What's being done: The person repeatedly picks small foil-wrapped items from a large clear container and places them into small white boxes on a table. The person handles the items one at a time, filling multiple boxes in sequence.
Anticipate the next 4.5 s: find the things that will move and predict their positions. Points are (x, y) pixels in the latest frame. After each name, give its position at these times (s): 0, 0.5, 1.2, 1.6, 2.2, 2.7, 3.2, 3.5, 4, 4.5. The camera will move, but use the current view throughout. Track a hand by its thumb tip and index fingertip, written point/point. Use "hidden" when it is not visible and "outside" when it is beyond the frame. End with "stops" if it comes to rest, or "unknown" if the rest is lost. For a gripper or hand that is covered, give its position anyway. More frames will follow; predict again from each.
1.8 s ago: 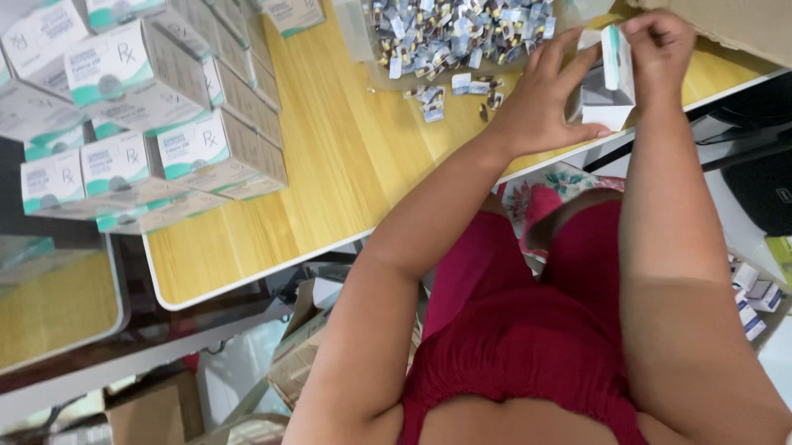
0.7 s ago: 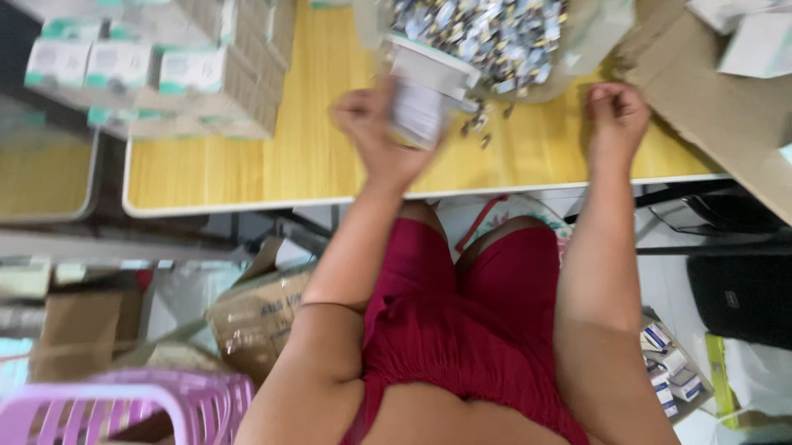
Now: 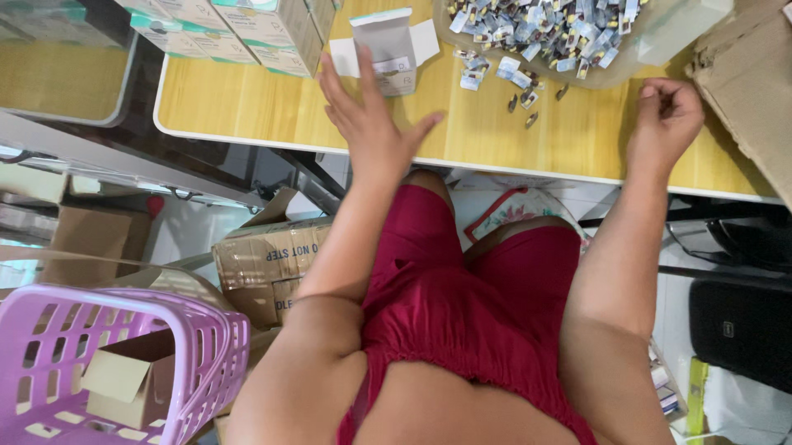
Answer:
small white and teal medicine box: (386, 62) (386, 62) (386, 62) (386, 62) (384, 53) (375, 42) (367, 53) stops
left hand: (435, 117)/(366, 64) (470, 99)/(473, 60) (396, 62)/(402, 39) (381, 42)/(379, 19) (396, 92)/(365, 19) (402, 88)/(351, 14) (455, 93)/(471, 60) (469, 97)/(477, 79) (455, 93)/(454, 93) (394, 44)/(401, 38)
right hand: (649, 87)/(649, 83) (496, 107)/(513, 75) (482, 91)/(477, 85) (482, 91)/(479, 86) (417, 41)/(410, 39) (497, 35)/outside (506, 16)/outside (414, 38)/(409, 21) (492, 76)/(499, 59) (488, 101)/(486, 97)

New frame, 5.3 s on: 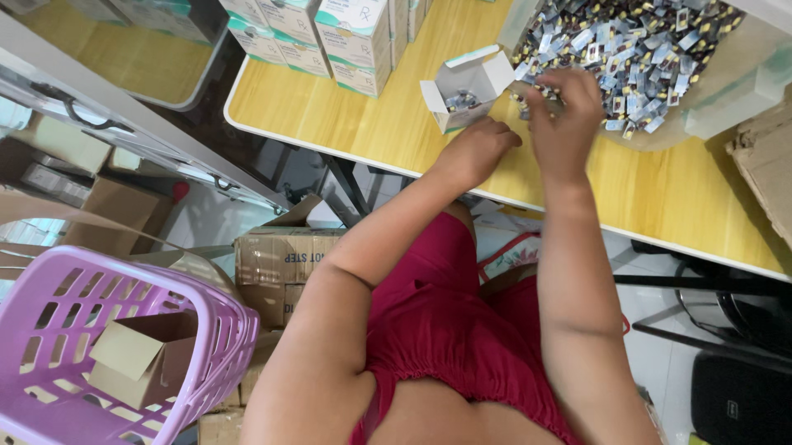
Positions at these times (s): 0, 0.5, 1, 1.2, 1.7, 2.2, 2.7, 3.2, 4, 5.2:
small white and teal medicine box: (465, 95) (465, 95) (465, 95) (465, 95) (465, 95) (463, 87) (465, 81) (463, 69) stops
left hand: (502, 150)/(517, 144) (477, 100)/(488, 89) (516, 146)/(536, 124) (518, 147)/(523, 141) (487, 105)/(502, 95) (464, 100)/(442, 55) (462, 106)/(436, 54) (486, 128)/(479, 108) (547, 104)/(562, 95) (515, 147)/(517, 143)
right hand: (530, 92)/(541, 80) (546, 147)/(553, 138) (543, 140)/(543, 131) (545, 135)/(546, 128) (543, 134)/(544, 127) (518, 96)/(521, 92) (477, 95)/(493, 60) (568, 95)/(588, 72) (587, 106)/(592, 96) (599, 100)/(601, 95)

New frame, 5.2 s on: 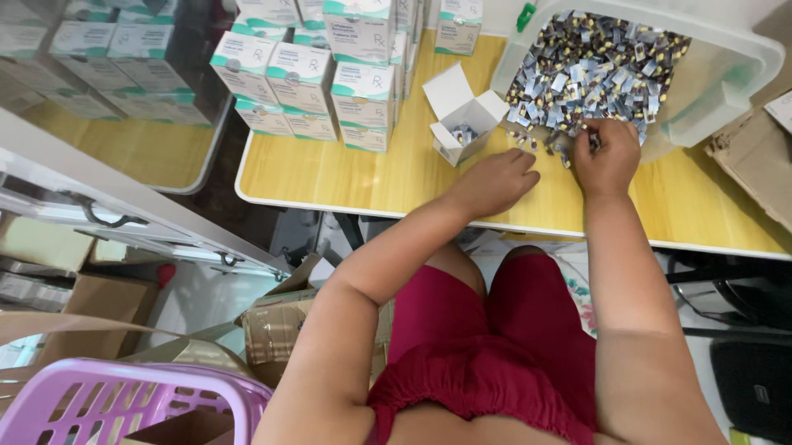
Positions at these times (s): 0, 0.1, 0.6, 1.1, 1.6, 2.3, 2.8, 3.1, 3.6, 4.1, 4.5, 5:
small white and teal medicine box: (464, 126) (464, 126) (464, 126) (464, 126) (464, 126) (464, 126) (463, 128) (473, 130) (474, 131) (483, 131) (479, 135) (479, 135)
left hand: (521, 188)/(522, 184) (520, 189)/(520, 184) (515, 185)/(521, 184) (486, 151)/(489, 145) (489, 145)/(492, 131) (492, 166)/(495, 159) (479, 153)/(442, 108) (486, 161)/(451, 113) (474, 158)/(456, 120) (489, 161)/(474, 120) (520, 204)/(526, 196) (522, 187)/(538, 168)
right hand: (586, 137)/(587, 133) (578, 132)/(584, 133) (519, 112)/(521, 90) (518, 171)/(517, 156) (506, 121)/(512, 114) (547, 119)/(547, 112) (549, 123)/(558, 108) (563, 108)/(572, 101) (503, 133)/(513, 126) (557, 123)/(567, 104) (566, 105)/(571, 103) (554, 110)/(566, 92)

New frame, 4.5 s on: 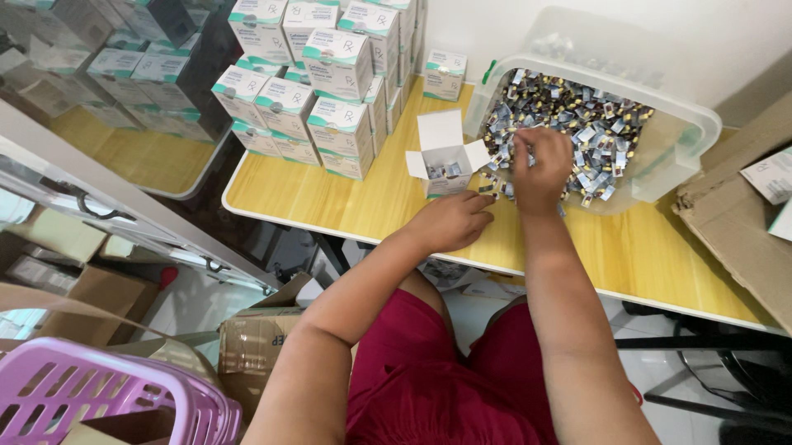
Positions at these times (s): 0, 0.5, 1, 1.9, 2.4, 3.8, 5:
small white and teal medicine box: (445, 166) (445, 166) (445, 166) (438, 164) (444, 164) (445, 171) (452, 183)
left hand: (477, 230)/(483, 222) (482, 215)/(498, 198) (491, 214)/(498, 212) (420, 162)/(416, 157) (480, 221)/(495, 211) (441, 196)/(425, 172) (497, 245)/(504, 227)
right hand: (518, 141)/(520, 139) (512, 147)/(522, 130) (538, 150)/(537, 146) (450, 166)/(455, 159) (540, 191)/(549, 191) (518, 225)/(520, 221) (518, 226)/(519, 224)

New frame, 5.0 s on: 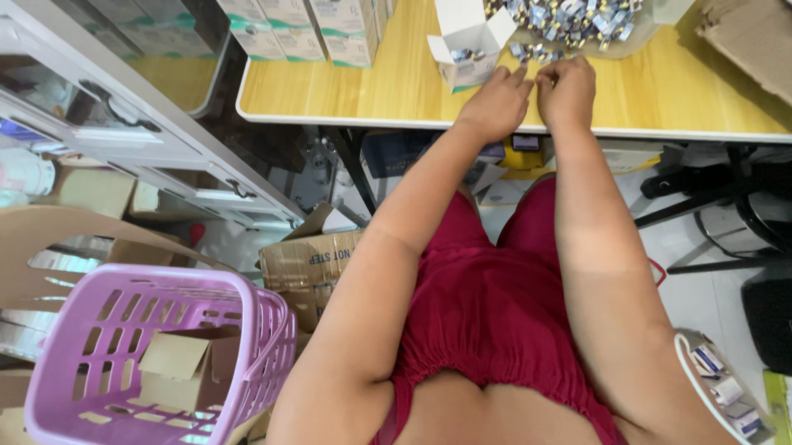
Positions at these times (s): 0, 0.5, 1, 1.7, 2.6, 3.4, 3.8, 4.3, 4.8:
small white and teal medicine box: (469, 54) (469, 54) (469, 54) (469, 54) (469, 54) (469, 54) (469, 54) (479, 48) (503, 2)
left hand: (524, 99)/(530, 79) (524, 99)/(535, 96) (526, 104)/(527, 100) (518, 74)/(530, 71) (521, 61)/(528, 46) (530, 75)/(554, 62) (539, 78)/(552, 66) (478, 56)/(466, 29) (482, 71)/(454, 38)
right hand: (543, 80)/(543, 78) (544, 1)/outside (545, 1)/(549, 0) (560, 32)/(552, 16) (551, 20)/(548, 12) (560, 56)/(562, 52) (558, 49)/(564, 48) (568, 45)/(575, 46) (575, 26)/(576, 17)

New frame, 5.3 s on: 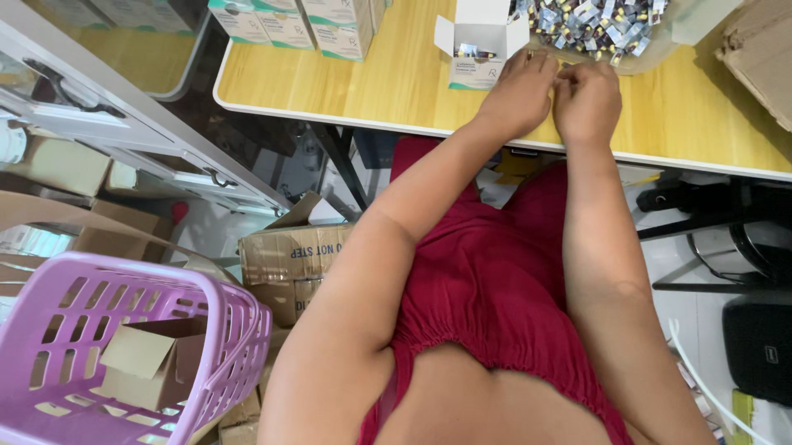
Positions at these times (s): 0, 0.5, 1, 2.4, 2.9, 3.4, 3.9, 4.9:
left hand: (542, 89)/(552, 65) (543, 93)/(548, 82) (511, 30)/(520, 21) (507, 78)/(506, 74) (516, 90)/(534, 70) (518, 93)/(522, 88) (472, 32)/(476, 22) (506, 89)/(521, 80)
right hand: (569, 81)/(566, 76) (513, 27)/(523, 10) (565, 72)/(570, 58) (579, 42)/(594, 9) (537, 74)/(537, 61) (538, 73)/(541, 57) (537, 72)/(538, 63) (470, 10)/outside

